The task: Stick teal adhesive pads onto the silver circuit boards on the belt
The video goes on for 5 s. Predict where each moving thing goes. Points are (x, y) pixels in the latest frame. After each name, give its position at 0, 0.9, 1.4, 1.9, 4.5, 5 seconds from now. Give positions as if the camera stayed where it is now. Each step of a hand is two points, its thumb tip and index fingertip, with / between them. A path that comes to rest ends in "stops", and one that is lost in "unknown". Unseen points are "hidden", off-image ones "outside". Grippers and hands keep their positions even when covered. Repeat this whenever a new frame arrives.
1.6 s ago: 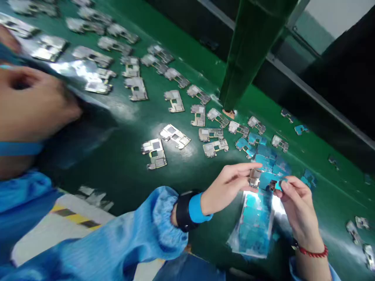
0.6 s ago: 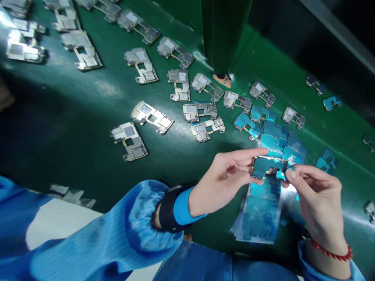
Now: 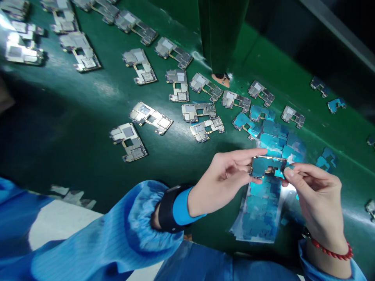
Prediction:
silver circuit board with teal pad: (268, 168) (269, 167) (268, 166) (267, 166) (266, 161) (267, 159)
left hand: (262, 179)/(277, 152) (267, 174)/(268, 152) (264, 171)/(268, 153) (263, 169)/(264, 153) (260, 162)/(267, 149) (259, 161)/(268, 148)

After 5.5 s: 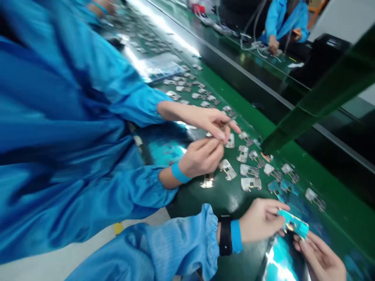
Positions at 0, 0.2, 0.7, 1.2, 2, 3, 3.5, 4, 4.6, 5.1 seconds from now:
silver circuit board with teal pad: (293, 224) (304, 215) (312, 224) (317, 243) (322, 235) outside outside stops
silver circuit board with teal pad: hidden (301, 140) (301, 140) (301, 140) (301, 140) hidden hidden (350, 175) (330, 244) (331, 248)
left hand: (286, 219)/(290, 208) (289, 217)/(286, 197) (289, 218)/(288, 208) (301, 251)/(299, 245) (289, 223)/(291, 209) unknown

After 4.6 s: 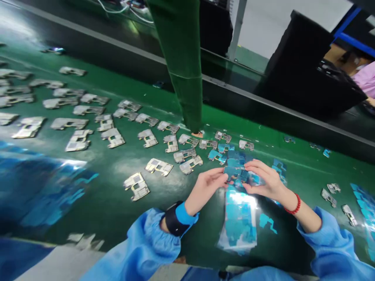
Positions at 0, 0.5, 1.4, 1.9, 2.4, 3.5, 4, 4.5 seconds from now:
silver circuit board with teal pad: (236, 173) (219, 175) (211, 173) (243, 138) (257, 130) stops
left hand: (230, 174)/(232, 173) (229, 176)/(232, 180) (229, 175)/(228, 183) (222, 168)/(228, 168) (223, 173)/(224, 171) (239, 183)/(236, 184) (241, 189)/(240, 187) (236, 177)/(239, 185)
right hand: (246, 185)/(243, 172) (242, 174)/(241, 178) (236, 180)/(239, 182) (253, 139)/(252, 143) (260, 142)/(262, 142) (243, 186)/(241, 179) (249, 176)/(245, 177) (254, 172)/(252, 172)

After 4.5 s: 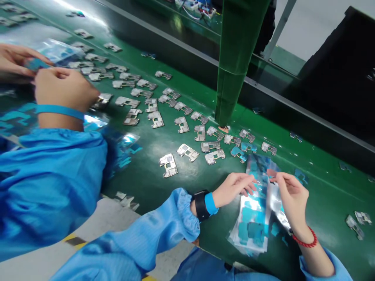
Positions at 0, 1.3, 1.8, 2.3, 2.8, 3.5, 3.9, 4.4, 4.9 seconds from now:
silver circuit board with teal pad: (238, 154) (238, 154) (244, 141) (245, 142) (253, 173) (277, 134) stops
teal adhesive pad: hidden hidden hidden hidden hidden hidden (270, 177) (262, 171) (258, 182)
left hand: (258, 178)/(257, 186) (254, 201)/(250, 204) (256, 198)/(249, 202) (259, 204)/(249, 208) unknown
right hand: (276, 177)/(273, 177) (265, 141)/(267, 134) (247, 148)/(245, 148) (252, 148)/(248, 152) (264, 183)/(256, 182) (277, 145)/(274, 145) (276, 185)/(280, 175) (269, 179)/(273, 167) (255, 184)/(254, 181)

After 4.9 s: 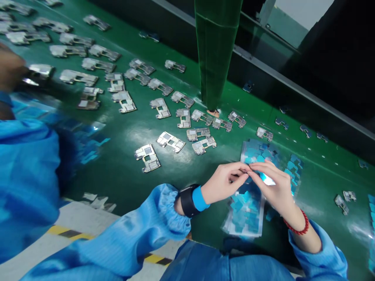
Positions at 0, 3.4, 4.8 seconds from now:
silver circuit board: (198, 134) (208, 134) (262, 168)
teal adhesive pad: (253, 172) hidden (269, 167)
left hand: (248, 178)/(251, 175) (210, 128)/(220, 133) (255, 172)/(262, 159)

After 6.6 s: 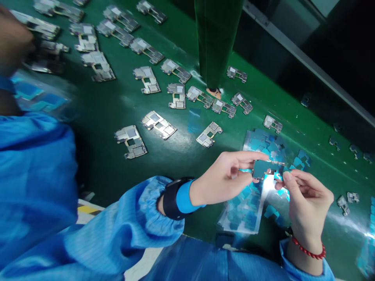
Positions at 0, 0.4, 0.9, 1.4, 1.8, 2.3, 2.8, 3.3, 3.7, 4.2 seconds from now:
left hand: (258, 176)/(274, 160) (264, 174)/(270, 161) (261, 171)/(269, 160) (259, 171)/(264, 158) (257, 168)/(261, 155) (257, 170)/(262, 159) (256, 168)/(262, 157) stops
right hand: (281, 176)/(285, 173) (281, 176)/(284, 174) (279, 177)/(283, 175) (278, 177)/(281, 175) (276, 176)/(278, 176) (283, 178)/(282, 176) (287, 177)/(284, 175) (290, 175)/(286, 174) (275, 174)/(274, 167) (279, 172)/(274, 168)

